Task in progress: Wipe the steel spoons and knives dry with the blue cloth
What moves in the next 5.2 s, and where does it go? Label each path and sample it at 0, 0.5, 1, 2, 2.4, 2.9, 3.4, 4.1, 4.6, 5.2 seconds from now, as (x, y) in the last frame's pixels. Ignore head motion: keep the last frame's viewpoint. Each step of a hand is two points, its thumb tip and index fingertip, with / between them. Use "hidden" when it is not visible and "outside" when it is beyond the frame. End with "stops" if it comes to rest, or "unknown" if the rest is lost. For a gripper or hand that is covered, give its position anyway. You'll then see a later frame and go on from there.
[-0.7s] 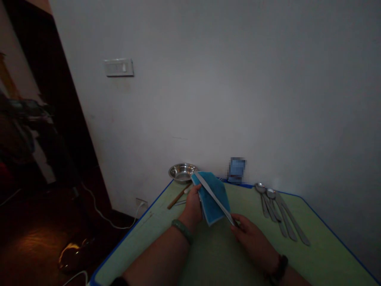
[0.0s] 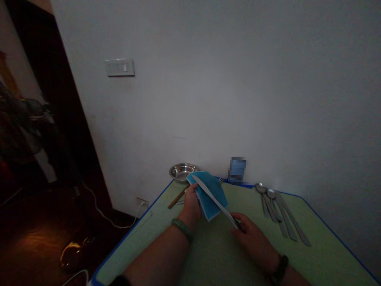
right hand: (233, 228)/(227, 215) (233, 227)/(230, 217) stops

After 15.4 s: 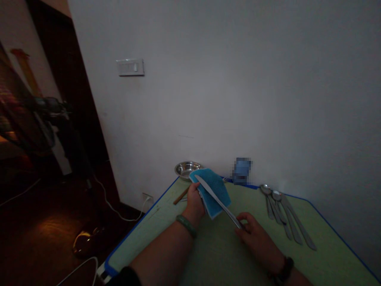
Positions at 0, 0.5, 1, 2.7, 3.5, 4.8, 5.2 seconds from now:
right hand: (236, 228)/(235, 223) (236, 225)/(233, 222) (237, 224)/(238, 237) (243, 228)/(243, 238) stops

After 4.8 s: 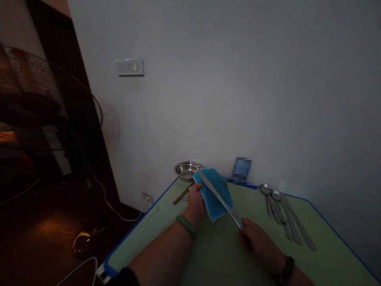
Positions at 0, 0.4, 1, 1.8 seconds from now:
left hand: (205, 183)/(213, 184) (207, 183)/(217, 183) (209, 185)/(221, 185) (208, 184)/(221, 184)

